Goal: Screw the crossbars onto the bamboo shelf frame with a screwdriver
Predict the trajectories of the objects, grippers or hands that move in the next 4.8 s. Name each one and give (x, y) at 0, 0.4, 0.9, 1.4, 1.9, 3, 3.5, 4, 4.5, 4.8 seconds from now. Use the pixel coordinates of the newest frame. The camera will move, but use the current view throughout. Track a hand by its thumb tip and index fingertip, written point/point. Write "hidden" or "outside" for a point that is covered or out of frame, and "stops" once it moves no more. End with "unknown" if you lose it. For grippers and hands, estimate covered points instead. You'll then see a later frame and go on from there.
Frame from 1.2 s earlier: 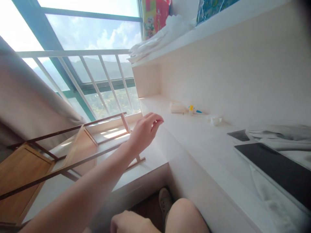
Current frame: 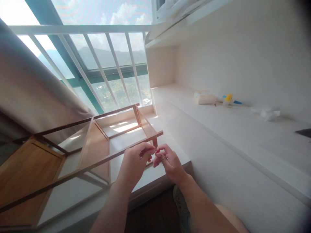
small metal screwdriver: hidden hidden (166, 152) (162, 151) (162, 149) (167, 147) (173, 150) (172, 149) (166, 149) (163, 142)
small dark screw: (155, 151) (161, 142) (160, 139) (159, 136) stops
left hand: (152, 150)/(155, 152) (158, 144)/(162, 146) (156, 139)/(156, 141) (151, 139)/(157, 132) (152, 139)/(157, 132) (155, 137)/(157, 130) (169, 151)/(164, 151) (167, 147)/(168, 149) (162, 143)/(161, 148) (151, 138)/(151, 136)
right hand: (157, 153)/(156, 154) (162, 147)/(158, 148) (162, 146)/(161, 149) (159, 140)/(157, 144) (158, 136)/(156, 143) (168, 137)/(166, 143) (183, 142)/(179, 145) (180, 142)/(173, 142) (167, 151)/(170, 161) (166, 145)/(171, 156)

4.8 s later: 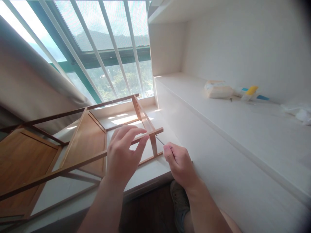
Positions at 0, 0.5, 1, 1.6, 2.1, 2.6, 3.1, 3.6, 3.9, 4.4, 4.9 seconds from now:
left hand: (146, 138)/(147, 135) (150, 141)/(156, 128) (150, 140)/(156, 128) (147, 139)/(155, 128) (151, 139)/(155, 129) stops
right hand: (165, 147)/(170, 161) (163, 144)/(169, 156) (161, 143)/(164, 157) (158, 144)/(160, 159) (159, 148)/(163, 162) (159, 145)/(163, 158) (162, 144)/(167, 158) (161, 143)/(165, 156) (160, 141)/(166, 154) (162, 143)/(167, 157) (159, 142)/(164, 157)

